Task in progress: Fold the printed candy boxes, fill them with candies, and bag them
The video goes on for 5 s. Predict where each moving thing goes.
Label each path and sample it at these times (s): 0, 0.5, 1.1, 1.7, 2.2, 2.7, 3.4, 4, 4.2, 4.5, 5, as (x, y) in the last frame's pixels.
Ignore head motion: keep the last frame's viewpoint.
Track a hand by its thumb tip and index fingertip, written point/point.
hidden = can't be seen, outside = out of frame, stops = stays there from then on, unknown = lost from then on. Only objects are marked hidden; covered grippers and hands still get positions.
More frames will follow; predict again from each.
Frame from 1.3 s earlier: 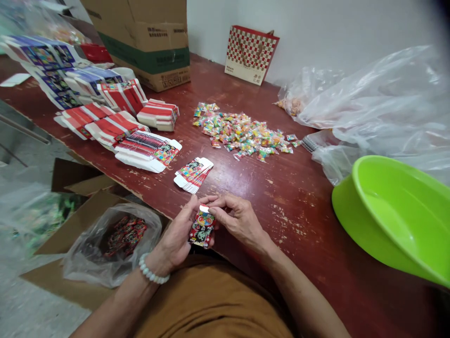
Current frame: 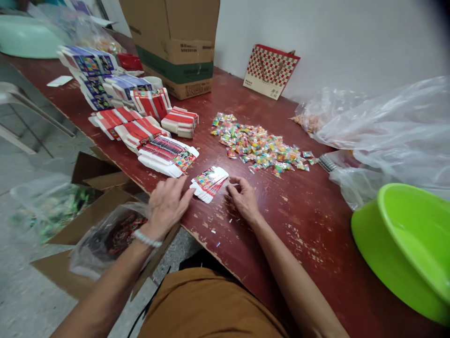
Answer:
printed candy box: (207, 180) (208, 179) (217, 186) (199, 191) (224, 239) (221, 223) (230, 225) (226, 232) stops
left hand: (190, 190)/(183, 180) (198, 177)/(192, 183) (214, 186)/(208, 190) (203, 186)/(196, 189) (232, 251)/(243, 251) (240, 235)/(235, 230) (234, 222)/(225, 205) (233, 212)/(235, 209) (230, 208)/(237, 211) (232, 208)/(239, 213) (233, 211)/(237, 208)
right hand: (229, 185)/(228, 180) (233, 186)/(232, 179) (228, 179)/(229, 185) (237, 204)/(244, 195) (236, 207)/(229, 205) (235, 223)/(227, 204) (239, 210)/(237, 206) (236, 214)/(233, 215) (235, 214)/(231, 217) (232, 210)/(233, 210) (234, 214)/(231, 218)

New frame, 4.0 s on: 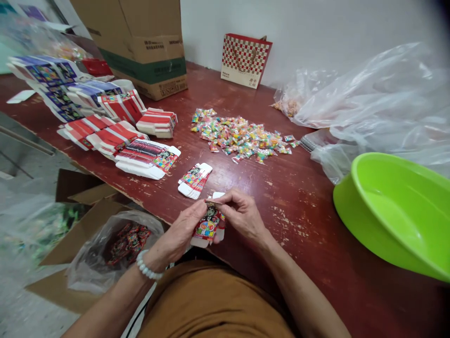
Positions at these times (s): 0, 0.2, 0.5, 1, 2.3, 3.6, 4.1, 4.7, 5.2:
printed candy box: (207, 223) (205, 224) (206, 221) (205, 223) (157, 259) (190, 238) (190, 236) (146, 232) hidden
printed candy box: (220, 225) (220, 225) (220, 225) (220, 225) (220, 225) (220, 225) (220, 225) (210, 217) (215, 221)
left hand: (210, 203)/(217, 201) (208, 200)/(219, 203) (209, 199)/(221, 204) (211, 202)/(220, 199) (162, 268)/(169, 257) (189, 199)/(211, 207) (187, 201)/(213, 203) (151, 212)/(160, 203) (119, 222)/(112, 219)
right hand: (215, 205)/(214, 206) (213, 205)/(212, 209) (210, 202)/(212, 202) (214, 205)/(212, 210) (234, 172)/(233, 174) (199, 220)/(193, 224) (191, 217)/(199, 222) (203, 220)/(204, 198) (218, 215)/(223, 199)

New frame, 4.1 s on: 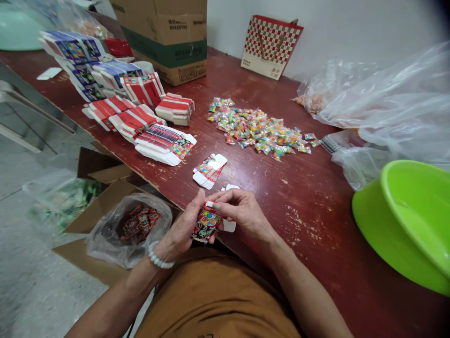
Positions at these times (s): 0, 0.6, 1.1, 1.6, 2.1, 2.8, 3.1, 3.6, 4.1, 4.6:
printed candy box: (206, 223) (163, 214) hidden hidden hidden hidden hidden hidden hidden hidden
printed candy box: (228, 222) (227, 208) (228, 212) (218, 230) (223, 221) (224, 203) (225, 204) (226, 206) (225, 223) (215, 219)
left hand: (205, 189)/(228, 194) (169, 196)/(176, 188) (136, 202)/(129, 199) (217, 237)/(240, 234) (229, 242)/(240, 234) (239, 211)/(237, 212) (242, 218)/(237, 215) (229, 207)/(222, 184) (231, 212)/(230, 207) (214, 192)/(232, 192)
right hand: (210, 205)/(217, 211) (217, 210)/(219, 188) (230, 207)/(236, 192) (228, 201)/(231, 195) (225, 218)/(224, 195) (230, 196)/(230, 199) (232, 195)/(235, 201) (234, 195)/(233, 189) (232, 204)/(234, 191) (222, 202)/(223, 202)

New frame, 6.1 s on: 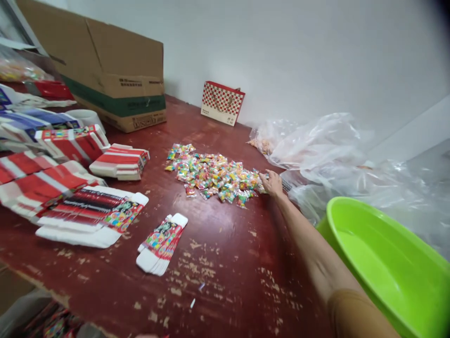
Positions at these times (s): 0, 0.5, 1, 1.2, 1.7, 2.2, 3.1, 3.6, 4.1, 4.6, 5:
printed candy box: hidden hidden outside (171, 333) outside outside outside outside outside outside outside
bunch of wrapped candies: (252, 184) (239, 192) (222, 235) (231, 239) stops
right hand: (260, 175)/(264, 171) (249, 181)/(251, 178) (243, 215)/(238, 214) (249, 216)/(243, 211) (208, 301)/(201, 300) (196, 322)/(185, 323) outside outside outside outside outside

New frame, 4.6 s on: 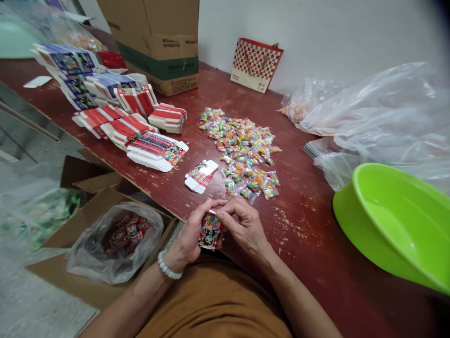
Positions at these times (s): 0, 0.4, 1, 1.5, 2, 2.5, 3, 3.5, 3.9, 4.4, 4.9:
left hand: (214, 201)/(227, 199) (210, 198)/(227, 199) (212, 197)/(224, 197) (203, 194)/(218, 193) (207, 206)/(218, 197) (206, 198)/(219, 197) (211, 202)/(221, 199) (211, 204)/(223, 199) (210, 199)/(225, 201) (210, 203)/(222, 200) (209, 199)/(225, 205)
right hand: (217, 214)/(216, 218) (213, 212)/(218, 215) (219, 201)/(216, 205) (217, 211)/(217, 213) (221, 211)/(223, 199) (220, 213)/(219, 203) (218, 214)/(216, 209) (215, 213)/(212, 209) (215, 210)/(216, 214) (212, 214)/(213, 212) (214, 217)/(209, 222)

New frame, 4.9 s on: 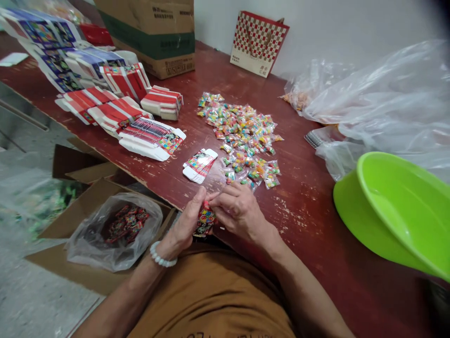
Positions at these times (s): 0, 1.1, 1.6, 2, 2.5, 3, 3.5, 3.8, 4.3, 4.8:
printed candy box: hidden (197, 164) (199, 162) (213, 183) (212, 212) (220, 191) (223, 207) (220, 214) (215, 217) (215, 220)
left hand: (208, 188)/(225, 195) (108, 193)/(111, 189) (190, 161)/(183, 166) (202, 186)/(193, 189) (223, 224)/(224, 224) (230, 204)/(223, 197) (222, 202)/(218, 189) (221, 199)/(218, 193) (218, 189)/(226, 213) (217, 195)/(226, 196)
right hand: (213, 207)/(208, 211) (212, 194)/(213, 179) (211, 199)/(209, 188) (227, 174)/(228, 166) (218, 198)/(214, 178) (225, 189)/(222, 195) (229, 192)/(227, 192) (225, 196)/(226, 188) (222, 197)/(220, 198) (222, 207)/(217, 210)

